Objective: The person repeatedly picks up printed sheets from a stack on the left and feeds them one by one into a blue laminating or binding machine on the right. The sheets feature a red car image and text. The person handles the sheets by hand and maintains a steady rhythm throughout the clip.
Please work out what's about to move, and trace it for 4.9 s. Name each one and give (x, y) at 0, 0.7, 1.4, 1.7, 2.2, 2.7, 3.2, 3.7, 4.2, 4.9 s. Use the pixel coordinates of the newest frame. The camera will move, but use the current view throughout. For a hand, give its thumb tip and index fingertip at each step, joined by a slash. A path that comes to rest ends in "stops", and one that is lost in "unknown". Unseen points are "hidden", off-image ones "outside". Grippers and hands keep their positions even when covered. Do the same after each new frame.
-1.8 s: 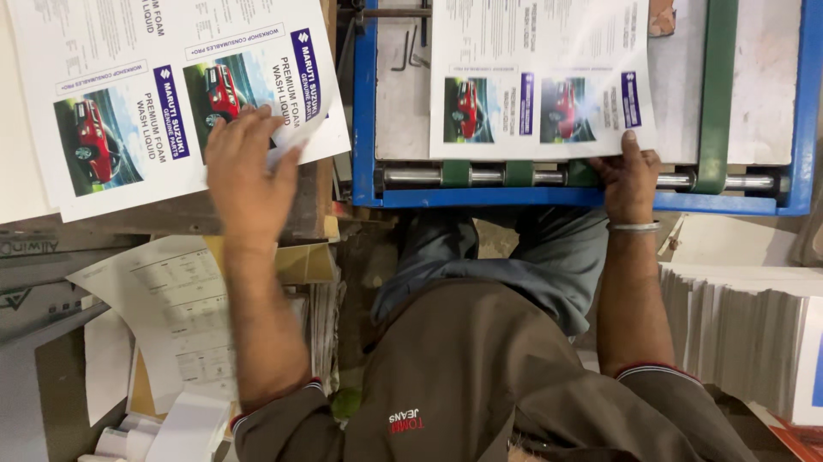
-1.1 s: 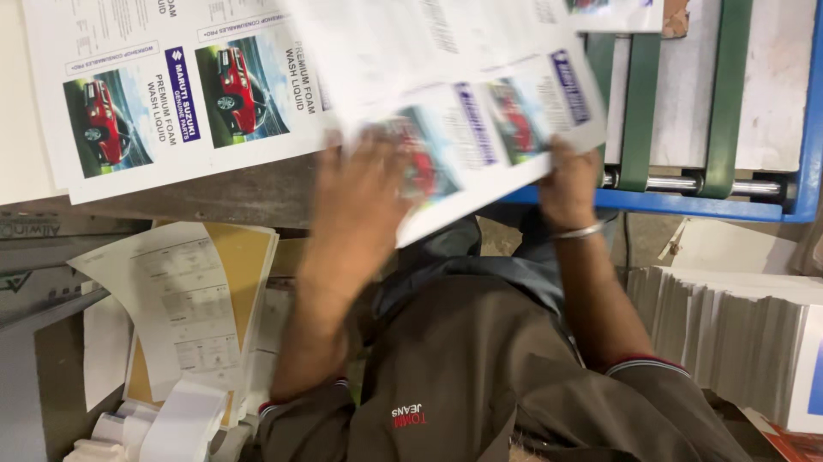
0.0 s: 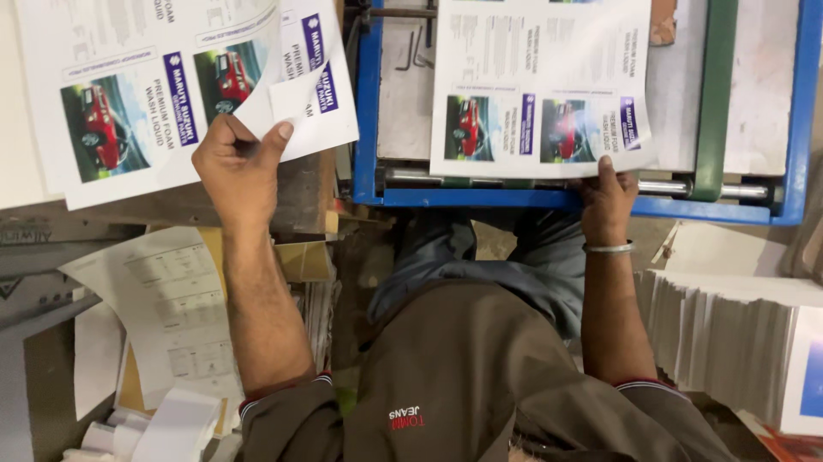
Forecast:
printed sheet with red cars: (543, 71) (574, 14) hidden hidden hidden hidden hidden hidden hidden hidden
printed sheet with red cars: (161, 77) (360, 79) (558, 94) (545, 88) (546, 49) (546, 49) hidden hidden hidden hidden
printed sheet with red cars: hidden (124, 123) (159, 73) (200, 67) (173, 79) (469, 64) (563, 82) (548, 68) (542, 20) hidden
printed sheet with red cars: hidden hidden hidden hidden hidden (156, 99) (169, 72) (174, 55) (177, 91) (321, 67)
left hand: (281, 129)/(264, 145) (465, 192)/(465, 163) (270, 124)/(261, 132) (297, 142)/(290, 135) (270, 125)/(267, 115) (536, 432)/(581, 405) (304, 155)/(299, 140) (287, 143)/(275, 138) (280, 109)/(267, 116) (436, 139)/(441, 113)
right hand: (607, 162)/(603, 155) (499, 131)/(492, 113) (635, 205)/(642, 187) (620, 193)/(627, 178) (574, 158)/(568, 147) (575, 135)/(579, 122) (636, 195)/(641, 180) (618, 169)/(620, 161) (572, 150)/(565, 142) (472, 116)/(454, 96)

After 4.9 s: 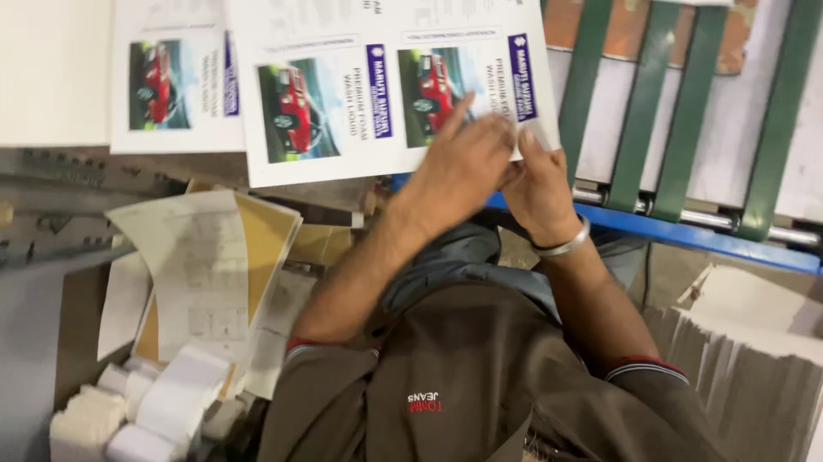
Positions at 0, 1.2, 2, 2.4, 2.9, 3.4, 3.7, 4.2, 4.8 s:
printed sheet with red cars: (392, 71) (600, 72) hidden hidden hidden hidden hidden hidden hidden
printed sheet with red cars: (174, 71) (259, 45) (568, 96) (603, 110) (596, 86) (642, 45) hidden hidden hidden
printed sheet with red cars: hidden hidden (322, 57) (295, 48) (277, 36) (422, 83) (561, 94) (620, 98) (603, 65)
printed sheet with red cars: hidden hidden hidden hidden hidden (211, 88) (298, 72) (275, 54) (258, 80)
left hand: (493, 154)/(502, 129) (320, 134)/(316, 128) (386, 160)/(380, 123) (347, 159)/(341, 141) (320, 124)/(320, 114) (483, 183)/(489, 149) (394, 151)/(393, 110) (344, 138)/(338, 109) (337, 112)/(337, 102)
right hand: (531, 137)/(515, 115) (648, 149)/(641, 142) (661, 159)/(673, 140) (673, 220)/(687, 201) (668, 161)/(659, 157) (530, 157)/(528, 124) (644, 152)/(655, 134) (646, 232)/(655, 216) (610, 177)/(602, 169)

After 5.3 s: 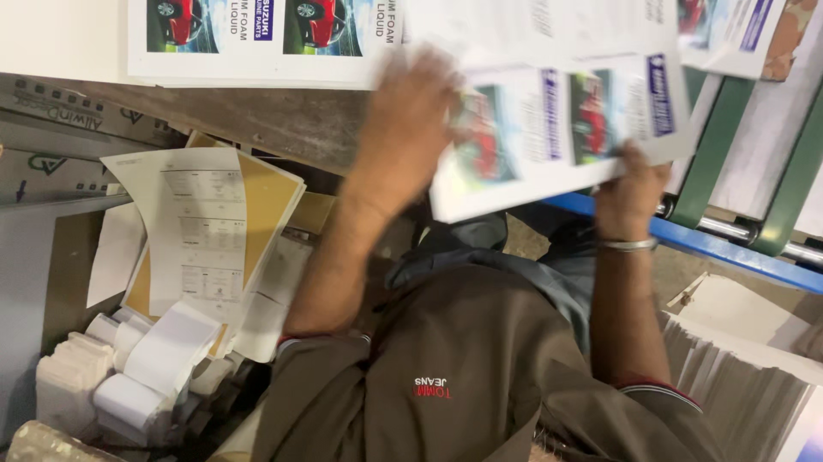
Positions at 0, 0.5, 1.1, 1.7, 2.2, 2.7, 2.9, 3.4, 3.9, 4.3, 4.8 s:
printed sheet with red cars: (547, 83) (639, 110) (629, 104) (695, 67) hidden hidden hidden hidden hidden hidden hidden
printed sheet with red cars: (257, 36) (273, 11) outside (472, 39) (640, 98) (608, 134) (620, 107) (660, 74) (660, 74) hidden hidden
printed sheet with red cars: hidden hidden hidden outside outside outside outside (330, 33) (578, 88) (643, 116) (620, 105)
printed sheet with red cars: hidden hidden hidden hidden hidden hidden hidden (175, 9) (283, 22) outside outside
left hand: (470, 136)/(457, 92) (361, 49)/(337, 61) (402, 75)/(384, 67) (511, 177)/(524, 136) (377, 61)/(366, 60) (351, 56)/(333, 56) (387, 78)/(381, 62) (435, 87)/(442, 74) (408, 101)/(405, 68) (366, 45)/(345, 45) (396, 69)/(384, 61)
right hand: (628, 141)/(646, 114) (671, 222)/(690, 206) (663, 201)/(673, 189) (556, 160)/(554, 131) (688, 197)/(704, 187) (651, 255)/(652, 247) (663, 218)/(662, 211) (608, 177)/(601, 155) (675, 163)/(686, 147) (685, 236)/(696, 221) (672, 213)/(681, 202)

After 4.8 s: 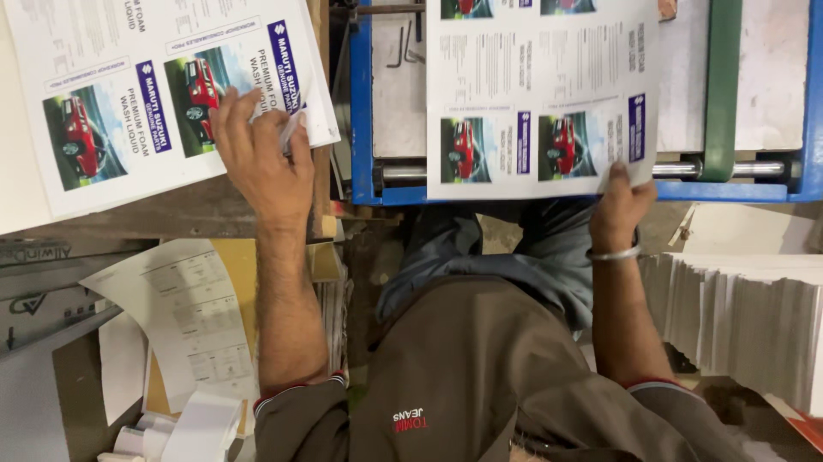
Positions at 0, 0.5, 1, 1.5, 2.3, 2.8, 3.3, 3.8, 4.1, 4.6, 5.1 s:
printed sheet with red cars: (540, 77) (539, 48) (539, 48) hidden hidden hidden hidden hidden hidden hidden hidden
printed sheet with red cars: (167, 77) (229, 88) (474, 87) (547, 94) (542, 34) (542, 34) hidden hidden hidden hidden hidden
printed sheet with red cars: hidden (66, 115) (171, 83) (151, 79) (151, 74) (478, 68) (533, 82) (513, 65) (451, 79) (451, 79) hidden
printed sheet with red cars: hidden hidden hidden hidden hidden (147, 113) (158, 90) (180, 87) (159, 145) (429, 106) (568, 79)
printed sheet with red cars: hidden hidden hidden hidden hidden hidden hidden hidden hidden (151, 138) (150, 107)
left hand: (300, 122)/(284, 118) (333, 142)/(330, 117) (334, 145)/(318, 116) (242, 124)/(225, 130) (246, 127)/(246, 105) (539, 420)/(583, 394) (297, 135)/(291, 100) (303, 156)/(287, 122) (271, 128)/(265, 101) (406, 168)/(377, 107) (248, 99)/(232, 114)
right hand: (621, 164)/(628, 151) (534, 159)/(525, 137) (600, 127)/(602, 110) (634, 202)/(637, 184) (576, 154)/(576, 138) (590, 126)/(596, 131) (640, 190)/(644, 172) (617, 163)/(617, 159) (577, 154)/(565, 146) (555, 120)/(557, 91) (647, 164)/(655, 146)

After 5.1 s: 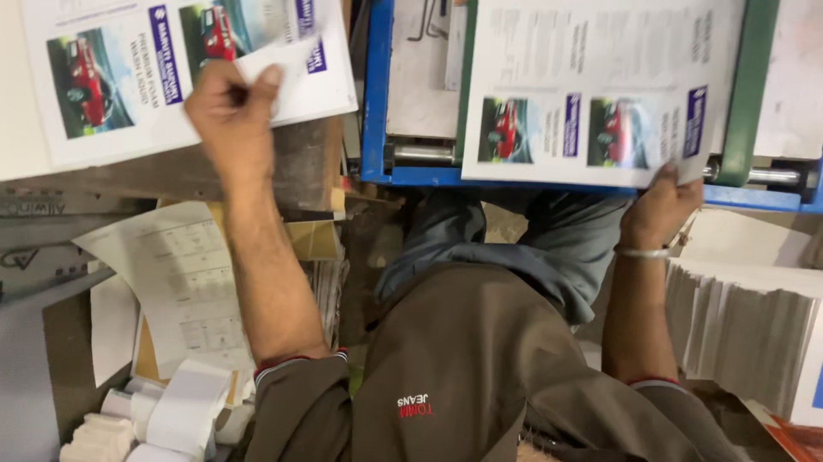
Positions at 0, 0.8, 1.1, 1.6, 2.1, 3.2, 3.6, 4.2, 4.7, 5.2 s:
printed sheet with red cars: (598, 74) (564, 63) (573, 42) hidden hidden hidden hidden hidden hidden hidden
printed sheet with red cars: (174, 67) (182, 43) (297, 66) (563, 64) (561, 108) (576, 16) hidden hidden hidden hidden
printed sheet with red cars: hidden hidden (96, 59) (184, 43) (149, 44) (201, 26) (512, 45) (586, 70) (629, 14) (629, 14)
printed sheet with red cars: hidden hidden hidden hidden hidden hidden (193, 29) (173, 39) (187, 29) (413, 52)
left hand: (276, 67)/(257, 82) (278, 94)/(274, 89) (417, 144)/(420, 115) (320, 111)/(308, 90) (248, 88)/(232, 86) (319, 89)/(318, 65) (399, 158)/(384, 114) (277, 100)/(259, 95) (267, 86)/(266, 81) (468, 190)/(466, 138)
right hand: (667, 167)/(677, 149) (631, 161)/(622, 157) (531, 164)/(524, 132) (648, 128)/(658, 117) (632, 219)/(637, 206) (569, 127)/(558, 107) (601, 112)/(608, 102) (634, 194)/(639, 180) (622, 152)/(616, 145) (529, 131)/(526, 110)

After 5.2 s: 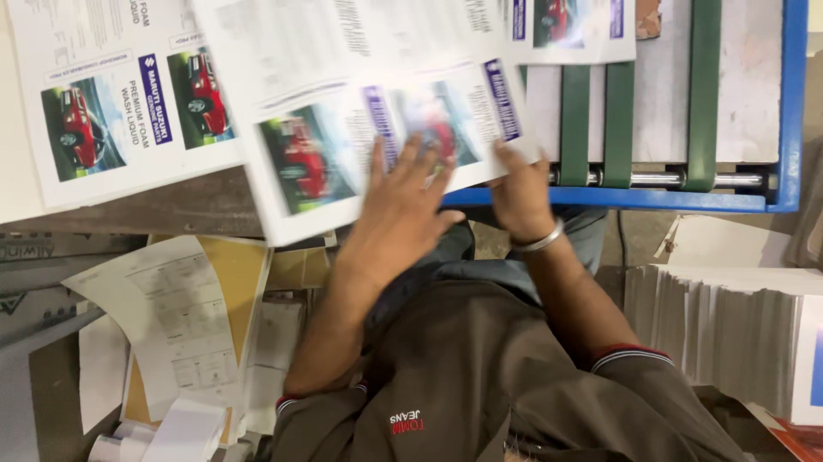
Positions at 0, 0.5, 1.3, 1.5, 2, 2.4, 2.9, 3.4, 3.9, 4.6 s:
printed sheet with red cars: (366, 90) (552, 79) (496, 59) (452, 65) (452, 65) hidden hidden hidden hidden hidden
printed sheet with red cars: (122, 83) (157, 90) (150, 94) (97, 131) (366, 109) (539, 69) (522, 82) (502, 43) (502, 43) hidden
printed sheet with red cars: hidden hidden hidden hidden (134, 134) (153, 102) (143, 77) (111, 109) (405, 87) (528, 100)
printed sheet with red cars: hidden hidden hidden hidden hidden hidden hidden hidden (133, 122) (129, 86)
left hand: (445, 207)/(439, 158) (268, 124)/(250, 131) (257, 132)/(244, 119) (209, 94)/(209, 80) (385, 179)/(367, 143) (257, 118)/(237, 130) (240, 122)/(221, 131) (200, 87)/(202, 79) (388, 180)/(372, 147) (242, 130)/(233, 135)
right hand: (501, 146)/(497, 127) (631, 160)/(635, 146) (590, 156)/(582, 151) (555, 160)/(543, 151) (541, 118)/(542, 97) (638, 149)/(644, 134) (615, 189)/(618, 176) (563, 155)/(552, 145) (536, 119)/(536, 100) (610, 208)/(613, 193)

